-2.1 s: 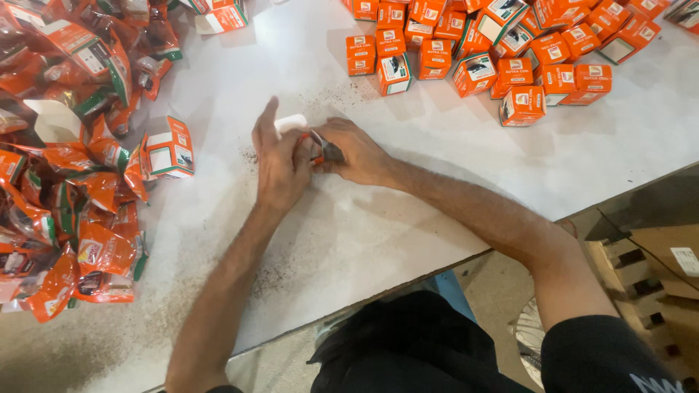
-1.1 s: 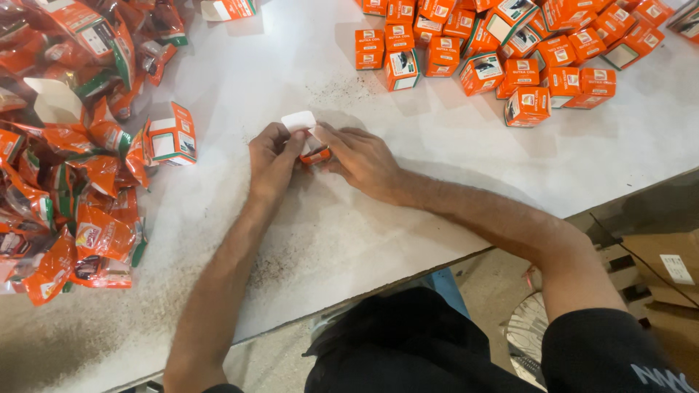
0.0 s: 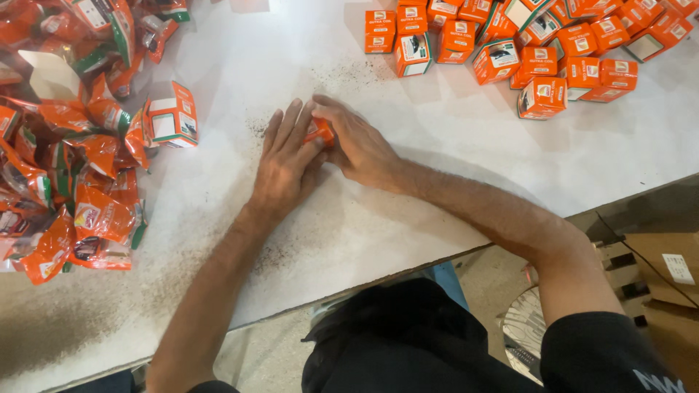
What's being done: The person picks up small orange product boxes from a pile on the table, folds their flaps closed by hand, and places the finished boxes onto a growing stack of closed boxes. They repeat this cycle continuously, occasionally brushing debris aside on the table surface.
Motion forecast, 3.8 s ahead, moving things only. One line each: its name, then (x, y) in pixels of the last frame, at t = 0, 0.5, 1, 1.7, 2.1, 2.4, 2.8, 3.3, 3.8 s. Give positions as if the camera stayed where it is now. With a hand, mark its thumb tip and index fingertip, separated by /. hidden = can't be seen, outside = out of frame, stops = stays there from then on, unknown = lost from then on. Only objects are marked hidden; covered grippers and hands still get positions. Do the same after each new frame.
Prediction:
small orange product box: (318, 131) (382, 50) stops
small orange product box: (170, 115) (207, 108) (318, 123) (328, 139) (319, 136) (319, 134) (311, 135) (318, 139) (324, 137)
orange plastic pouch: hidden hidden (106, 153) (305, 146) (308, 130) hidden hidden hidden hidden
left hand: (324, 157)/(320, 141) (211, 135)/(211, 104) (162, 150)/(145, 108) (297, 154)/(296, 144) (322, 148)/(319, 130) (312, 129)/(314, 117) (307, 130)/(305, 123) (301, 134)/(307, 120) (324, 154)/(317, 147)
right hand: (331, 151)/(319, 114) (318, 135)/(321, 77) (320, 144)/(315, 103) (327, 158)/(324, 119) (325, 163)/(317, 116) (326, 161)/(321, 109) (326, 160)/(315, 123) (321, 159)/(327, 134) (321, 157)/(329, 120)

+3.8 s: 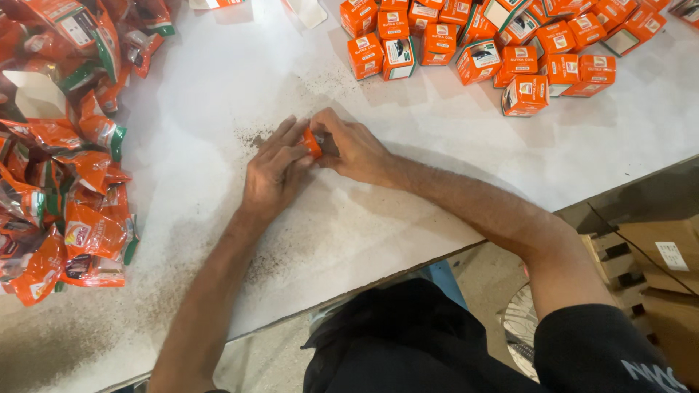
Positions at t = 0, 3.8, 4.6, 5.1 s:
small orange product box: hidden hidden (204, 70) (299, 70)
left hand: (314, 160)/(306, 153) (334, 183)/(325, 139) (243, 134)/(228, 93) (215, 101)/(200, 76)
right hand: (311, 163)/(317, 126) outside (253, 106)/(209, 43) (293, 93)/(297, 57)

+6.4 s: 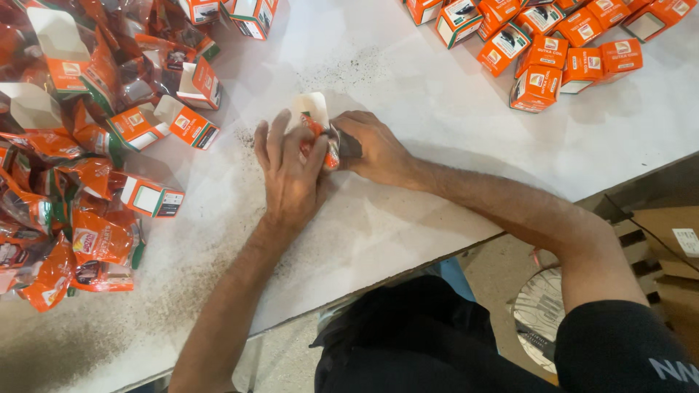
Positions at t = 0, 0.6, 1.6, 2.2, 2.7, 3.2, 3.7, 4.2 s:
small orange product box: (190, 124) (190, 124) (190, 124) (190, 124) (279, 136) (317, 133) (332, 142) (322, 140)
orange plastic pouch: hidden hidden hidden hidden hidden (163, 62) (310, 153) (323, 140)
left hand: (329, 165)/(324, 141) (320, 134)/(320, 126) (324, 160)/(319, 137) (324, 171)/(317, 155) (281, 157)/(273, 126) (202, 70)/(171, 43) (315, 150)/(305, 141) (314, 144)/(316, 131)
right hand: (335, 167)/(330, 129) (333, 167)/(325, 124) (335, 163)/(333, 129) (339, 164)/(328, 147) (319, 165)/(316, 108) (325, 157)/(322, 110) (327, 166)/(321, 130) (325, 168)/(321, 121)

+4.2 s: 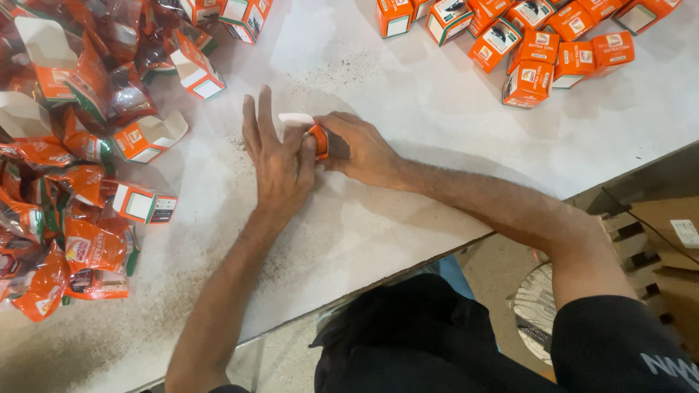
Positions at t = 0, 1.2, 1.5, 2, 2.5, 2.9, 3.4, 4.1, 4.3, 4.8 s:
small orange product box: (315, 141) (308, 146) (310, 147) (311, 145) (317, 149) (362, 41) (375, 30) stops
small orange product box: (197, 68) (197, 68) (197, 68) (197, 68) (197, 68) (163, 90) (317, 110) (321, 137) (312, 137) (303, 139)
orange plastic pouch: hidden (186, 51) (186, 51) (186, 51) (186, 51) (186, 51) (205, 45) (311, 154) (311, 142) (309, 136)
left hand: (307, 145)/(309, 132) (305, 139)/(301, 131) (313, 162)/(308, 138) (312, 160)/(310, 148) (313, 169)/(315, 151) (190, 114)/(167, 73) (232, 48)/(213, 16) (302, 151)/(305, 140) (317, 156)/(312, 134) (302, 135)/(289, 121)
right hand: (319, 169)/(313, 122) (323, 166)/(314, 140) (321, 164)/(323, 130) (323, 165)/(324, 128) (325, 163)/(312, 133) (350, 100)/(349, 46) (327, 138)/(324, 93) (324, 161)/(315, 125) (324, 160)/(312, 120) (320, 162)/(316, 112)

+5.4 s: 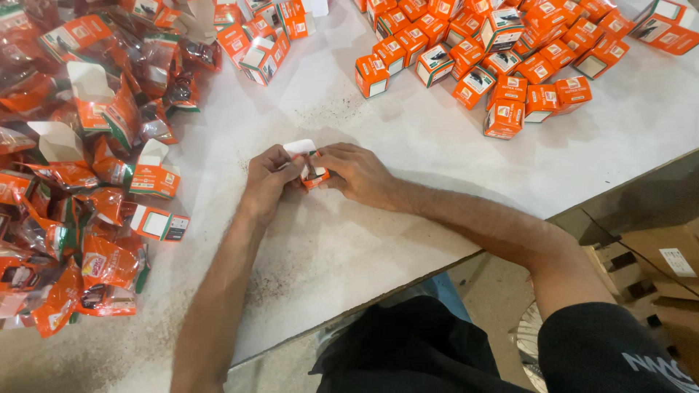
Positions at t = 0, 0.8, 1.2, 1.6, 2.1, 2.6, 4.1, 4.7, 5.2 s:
small orange product box: (310, 168) (318, 168) (316, 168) (428, 38) hidden hidden hidden hidden hidden
small orange product box: hidden hidden hidden hidden (325, 138) (320, 167) hidden hidden hidden
small orange product box: hidden hidden hidden hidden (281, 119) (281, 119) (316, 135) (309, 155) (311, 157)
orange plastic pouch: hidden hidden hidden hidden hidden hidden hidden (266, 156) (308, 162)
left hand: (299, 159)/(301, 162) (308, 176)/(307, 165) (308, 185)/(312, 179) (312, 177)/(300, 151) (317, 177)/(305, 152) (313, 176)/(311, 169) (253, 105)/(260, 78) (270, 151)/(263, 138) (315, 177)/(309, 155)
right hand: (322, 187)/(310, 159) (319, 184)/(323, 154) (319, 184)/(311, 147) (381, 86)/(397, 40) (341, 151)/(327, 132) (330, 173)/(315, 153) (328, 158)/(320, 118) (321, 180)/(314, 140) (326, 178)/(316, 146)

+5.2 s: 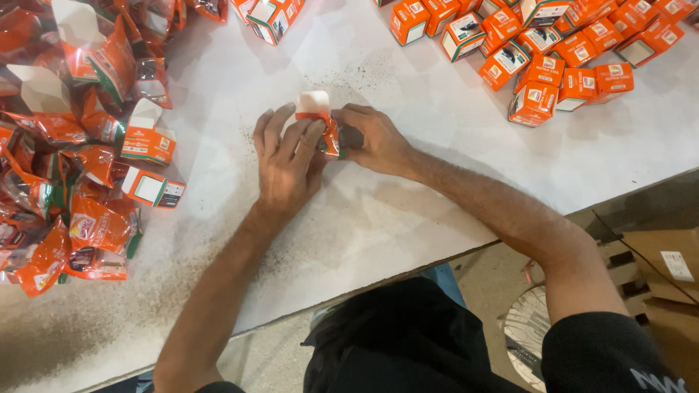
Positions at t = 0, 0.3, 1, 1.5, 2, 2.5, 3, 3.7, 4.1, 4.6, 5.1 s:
small orange product box: (322, 128) (325, 130) (323, 127) (318, 130) (322, 135) (327, 133) (343, 103) (396, 45) stops
small orange product box: (149, 142) (149, 142) (149, 142) (149, 142) (149, 142) (149, 142) (149, 142) (330, 118) (318, 138) (332, 138) (326, 136)
orange plastic pouch: hidden hidden hidden hidden hidden hidden hidden hidden (220, 106) (327, 141) (324, 136)
left hand: (325, 150)/(321, 125) (326, 131)/(327, 120) (324, 143)/(315, 118) (315, 135)/(311, 126) (314, 126)/(318, 123) (326, 147)/(326, 134) (269, 167)/(248, 136) (203, 88)/(169, 42) (241, 105)/(228, 86) (325, 157)/(323, 132) (321, 139)/(308, 120)
right hand: (336, 153)/(328, 116) (333, 158)/(328, 110) (332, 153)/(327, 95) (336, 155)/(329, 119) (337, 155)/(330, 131) (337, 153)/(337, 120) (355, 124)/(352, 100) (328, 142)/(335, 99) (327, 159)/(324, 120) (333, 159)/(324, 124) (333, 163)/(324, 119)

